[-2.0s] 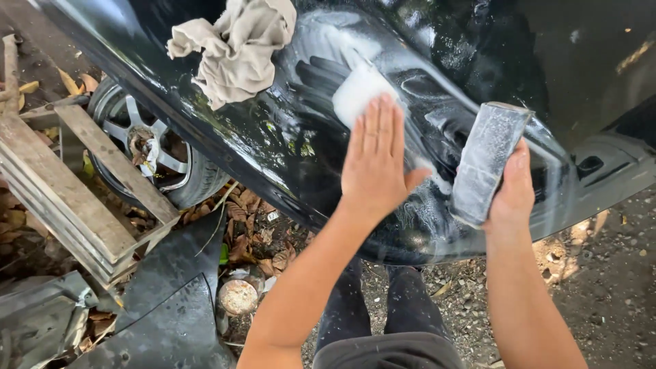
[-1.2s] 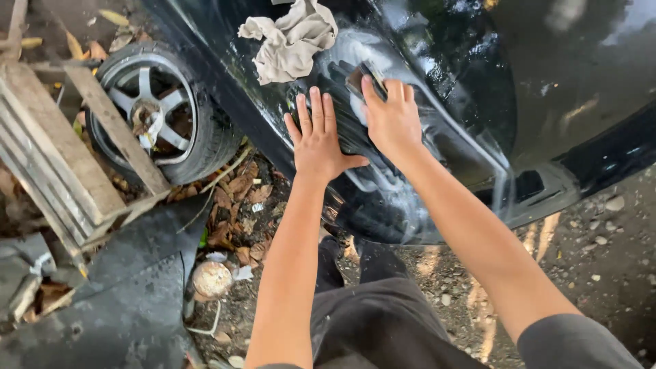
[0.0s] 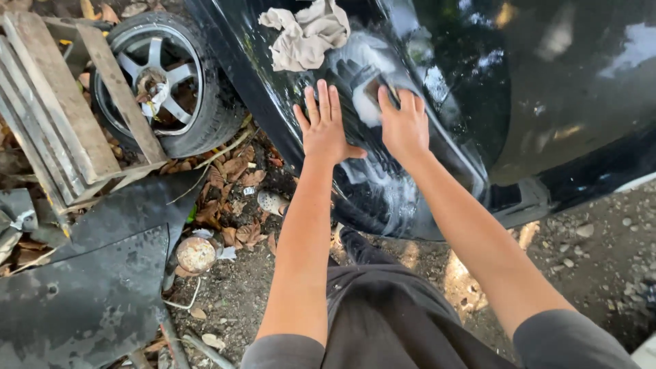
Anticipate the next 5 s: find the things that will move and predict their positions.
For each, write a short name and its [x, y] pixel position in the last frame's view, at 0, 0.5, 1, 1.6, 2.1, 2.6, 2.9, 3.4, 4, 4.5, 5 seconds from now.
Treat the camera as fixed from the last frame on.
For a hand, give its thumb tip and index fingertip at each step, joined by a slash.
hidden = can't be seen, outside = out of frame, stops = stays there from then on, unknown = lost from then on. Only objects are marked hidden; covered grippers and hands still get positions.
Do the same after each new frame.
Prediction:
gray sanding block: [390, 103] [393, 143] [405, 120] [371, 92] [397, 121] [399, 139] [384, 101] [381, 130] [364, 78] [368, 88] [370, 124]
right hand: [384, 124]/[380, 99] [384, 147]/[380, 121] [394, 131]/[391, 107] [373, 118]/[374, 86] [386, 137]/[391, 107] [386, 145]/[386, 116] [376, 121]/[374, 92] [377, 143]/[370, 117] [366, 102]/[360, 74] [368, 112]/[361, 86] [366, 132]/[377, 96]

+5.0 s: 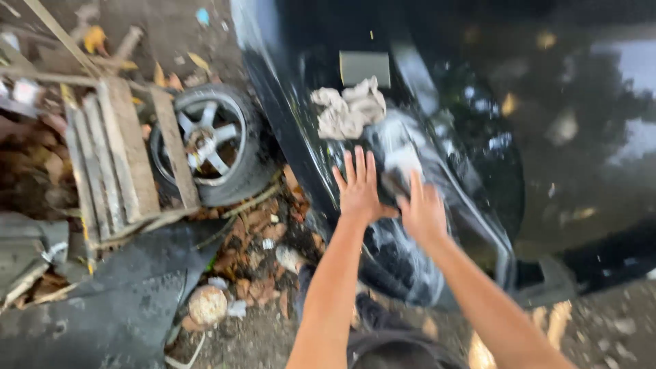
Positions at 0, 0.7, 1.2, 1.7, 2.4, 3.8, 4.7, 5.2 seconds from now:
gray sanding block: [405, 192] [410, 155] [410, 194] [408, 195] [407, 180] [409, 188] [389, 159] [436, 166]
left hand: [396, 216]/[366, 152] [395, 218]/[365, 156] [394, 215]/[366, 152] [393, 219]/[366, 155] [393, 220]/[365, 157] [396, 219]/[367, 156] [392, 225]/[368, 162] [396, 239]/[381, 180]
right hand: [400, 198]/[413, 167] [399, 169]/[405, 143] [397, 193]/[403, 167] [401, 203]/[406, 176] [402, 196]/[408, 170] [400, 197]/[401, 169] [392, 169]/[397, 142] [403, 190]/[414, 170]

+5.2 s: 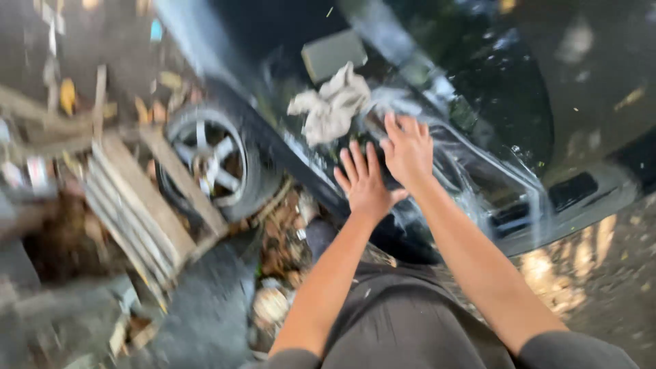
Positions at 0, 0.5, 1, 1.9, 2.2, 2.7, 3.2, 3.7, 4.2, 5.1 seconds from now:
gray sanding block: [390, 131] [504, 164] [527, 188] [611, 131] [611, 131] [506, 93] [508, 85] [530, 86] [545, 100] [571, 105]
crumpled beige cloth: [330, 106] [330, 106] [330, 106] [432, 119] [451, 172] [440, 177] [431, 172] [423, 172] [417, 171] [417, 164]
left hand: [406, 195]/[367, 144] [387, 207]/[384, 158] [375, 208]/[383, 174] [465, 135]/[459, 120] [483, 168]/[477, 161] [402, 120]/[426, 103] [400, 109]/[430, 99] [415, 109]/[443, 103] [421, 114]/[449, 112] [440, 119]/[467, 116]
right hand: [392, 144]/[395, 119] [432, 172]/[449, 148] [440, 175]/[464, 158] [476, 156]/[479, 136] [497, 172]/[504, 156] [458, 166]/[492, 170] [444, 167]/[480, 166] [441, 163]/[479, 162] [435, 163]/[470, 155] [431, 160]/[465, 150]

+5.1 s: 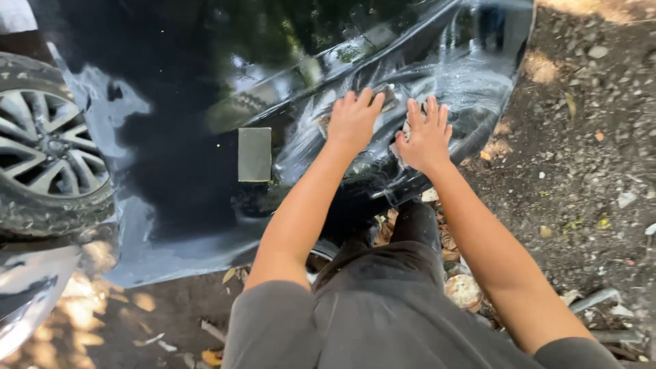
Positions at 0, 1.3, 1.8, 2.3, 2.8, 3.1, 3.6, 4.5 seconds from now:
gray sanding block: [355, 111] [350, 117] [340, 123] [321, 134] [301, 143] [328, 122] [315, 145] [335, 142]
crumpled beige cloth: [407, 137] [405, 145] [404, 151] [403, 149] [402, 144] [399, 150] [398, 154] [406, 146]
left hand: [363, 124]/[374, 102] [350, 127]/[361, 106] [339, 138]/[358, 116] [330, 147]/[347, 126] [324, 161]/[334, 138] [343, 144]/[356, 123] [339, 159]/[350, 141] [338, 159]/[356, 141]
right hand: [399, 141]/[412, 106] [396, 143]/[411, 111] [397, 144]/[411, 112] [396, 144]/[410, 111] [392, 145]/[406, 115] [390, 146]/[405, 115] [390, 149]/[404, 118] [397, 144]/[410, 113]

